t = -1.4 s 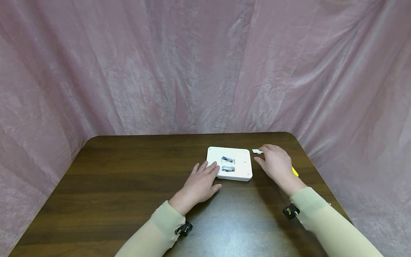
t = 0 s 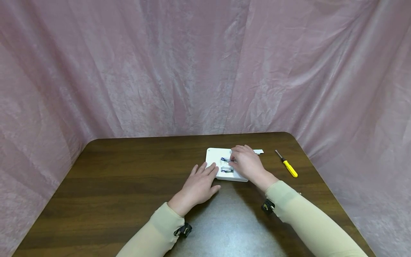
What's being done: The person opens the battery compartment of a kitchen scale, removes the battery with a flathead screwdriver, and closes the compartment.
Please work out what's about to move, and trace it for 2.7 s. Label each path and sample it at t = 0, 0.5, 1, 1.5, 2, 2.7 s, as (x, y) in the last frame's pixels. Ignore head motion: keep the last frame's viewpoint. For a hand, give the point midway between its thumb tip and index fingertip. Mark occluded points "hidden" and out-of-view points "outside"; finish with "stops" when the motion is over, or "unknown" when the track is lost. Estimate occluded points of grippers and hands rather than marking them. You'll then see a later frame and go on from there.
blue and silver battery: (227, 160) (227, 160) (235, 157) (249, 157) (259, 156) (270, 158)
right hand: (228, 163) (229, 161) (238, 159) (252, 158) (263, 158) (273, 162)

